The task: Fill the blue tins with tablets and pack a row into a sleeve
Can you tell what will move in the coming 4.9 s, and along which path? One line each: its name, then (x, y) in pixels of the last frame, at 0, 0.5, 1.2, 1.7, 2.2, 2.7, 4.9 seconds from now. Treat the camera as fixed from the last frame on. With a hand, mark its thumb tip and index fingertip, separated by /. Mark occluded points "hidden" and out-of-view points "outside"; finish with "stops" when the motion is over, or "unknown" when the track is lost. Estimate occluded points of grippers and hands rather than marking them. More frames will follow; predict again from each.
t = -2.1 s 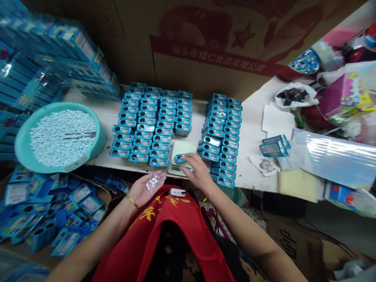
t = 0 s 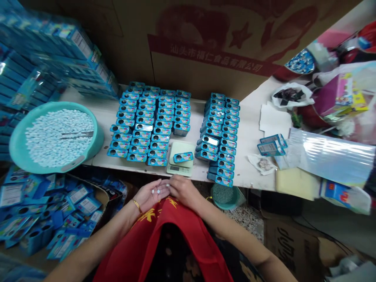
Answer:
blue tin: (183, 157) (183, 157) (183, 157) (181, 158) (179, 135) stops
blue tin: (207, 155) (207, 155) (207, 155) (207, 155) (207, 155) (209, 158) (183, 157)
handful of white tablets: (156, 190) (154, 190) (152, 185) (150, 186) (146, 187) hidden hidden
left hand: (162, 181)/(167, 180) (159, 181)/(165, 179) (154, 180)/(156, 175) (152, 181)/(155, 177) (148, 181)/(152, 177) (172, 167)/(172, 166) unknown
right hand: (170, 185)/(167, 183) (181, 159)/(177, 156) (197, 157)/(195, 150) (183, 164)/(179, 151) (182, 139)/(180, 130) (204, 164)/(202, 159) (197, 162)/(195, 160)

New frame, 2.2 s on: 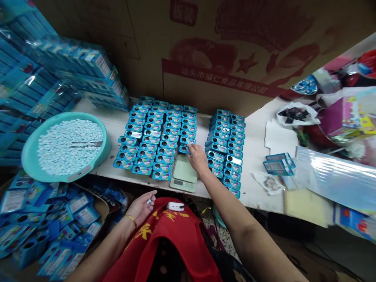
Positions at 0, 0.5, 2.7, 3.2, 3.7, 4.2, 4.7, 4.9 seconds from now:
blue tin: (215, 172) (217, 177) (190, 176) (186, 177) (190, 177) (178, 183) (191, 177) (193, 174)
handful of white tablets: (150, 202) hidden hidden (125, 182) (139, 182) (151, 182) (161, 182) (158, 191)
left hand: (152, 196)/(156, 192) (176, 181)/(176, 180) unknown
right hand: (189, 154)/(186, 145) (210, 181)/(208, 176) (204, 180)/(202, 178) (190, 182)/(190, 169) (196, 181)/(196, 171) (178, 194)/(171, 183) (195, 181)/(196, 172) (196, 177)/(196, 168)

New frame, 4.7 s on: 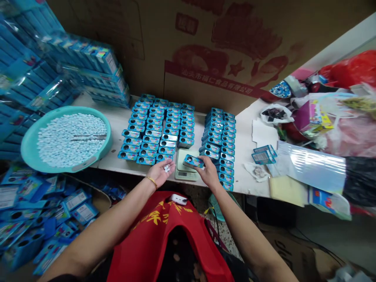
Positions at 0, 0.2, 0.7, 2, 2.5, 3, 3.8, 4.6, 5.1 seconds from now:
blue tin: (194, 161) (194, 160) (198, 158) (198, 158) (198, 158) (198, 159) (207, 107) (201, 112) (201, 112)
blue tin: (210, 154) (210, 154) (210, 154) (210, 154) (210, 154) (210, 154) (210, 154) (209, 153) (194, 157)
handful of white tablets: (167, 168) (164, 176) (169, 182) (189, 163) (170, 167) (160, 174) (147, 180) (163, 177) (171, 177)
left hand: (168, 161)/(170, 160) (164, 169)/(166, 166) (168, 177)/(170, 172) (193, 165)/(191, 155) (173, 164)/(172, 157) (159, 168)/(162, 165) (147, 172)/(147, 167) (163, 169)/(165, 166) (171, 173)/(174, 170)
right hand: (197, 166)/(197, 158) (196, 164)/(196, 156) (219, 157)/(216, 154) (195, 165)/(191, 164) (213, 156)/(209, 155) (201, 161)/(202, 150) (211, 110)/(211, 102) (211, 156)/(211, 157) (191, 163)/(189, 164)

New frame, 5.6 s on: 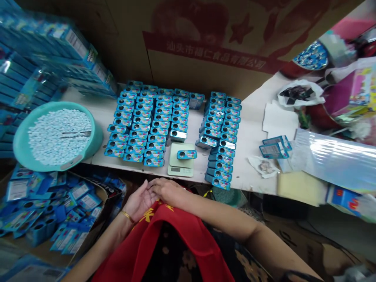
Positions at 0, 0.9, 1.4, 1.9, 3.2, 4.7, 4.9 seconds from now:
handful of white tablets: hidden hidden hidden hidden (171, 170) (164, 192) (164, 185)
left hand: (150, 182)/(158, 180) (72, 159)/(73, 155) (82, 141)/(75, 141) unknown
right hand: (157, 193)/(153, 193) (188, 157)/(184, 154) (185, 172)/(183, 167) (185, 176)/(181, 173) (179, 167)/(175, 166) (172, 189)/(165, 182) (173, 184)/(166, 181)

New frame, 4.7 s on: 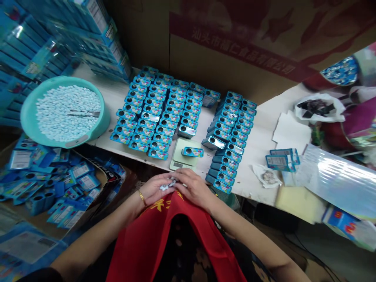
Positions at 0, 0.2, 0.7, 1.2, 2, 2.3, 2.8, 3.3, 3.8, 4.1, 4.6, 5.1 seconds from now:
blue tin: (192, 152) (192, 152) (192, 152) (192, 152) (192, 152) (192, 152) (190, 152) (191, 152) (193, 152) (193, 151) (198, 133) (208, 100)
handful of white tablets: (167, 185) (168, 178) (177, 167) (177, 168) (155, 176) (151, 174) (166, 171) (171, 168) (143, 172) (145, 172) (144, 170) (137, 175)
left hand: (172, 182)/(176, 175) (176, 177)/(181, 168) (182, 166)/(188, 156) (181, 166)/(188, 158) (158, 171)/(161, 165) (153, 170)/(157, 164) (171, 169)/(174, 161) (176, 164)/(179, 156) (146, 167)/(149, 161) (149, 168)/(153, 161) (148, 166)/(151, 159) (144, 170)/(142, 162)
right hand: (177, 183)/(170, 176) (177, 179)/(171, 175) (183, 168)/(179, 163) (185, 165)/(181, 164) (212, 159)/(208, 156) (208, 156)/(203, 153) (191, 153)/(186, 152) (197, 154)/(192, 149) (208, 153)/(207, 145) (198, 156)/(199, 144) (205, 138)/(204, 126) (211, 103)/(209, 96)

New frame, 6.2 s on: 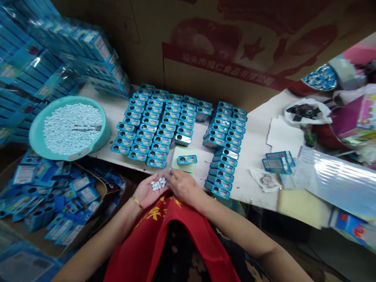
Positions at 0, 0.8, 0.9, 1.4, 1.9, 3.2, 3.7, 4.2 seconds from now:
blue tin: (187, 160) (187, 160) (187, 160) (197, 136) (203, 114) (204, 119) stops
handful of white tablets: (159, 184) (155, 196) (155, 196) (153, 185) (151, 184) (153, 196) (155, 194) (158, 191)
left hand: (159, 175)/(165, 173) (160, 185)/(163, 186) (161, 185)/(164, 185) (156, 177)/(158, 176) (153, 177)/(155, 173) (157, 185)/(158, 186) (161, 185)/(162, 185) (165, 183)/(167, 183)
right hand: (172, 180)/(169, 175) (160, 199)/(156, 196) (161, 197)/(158, 193) (201, 142)/(201, 131) (205, 121)/(204, 115) (160, 196)/(158, 195) (161, 195)/(161, 196) (163, 197)/(160, 195)

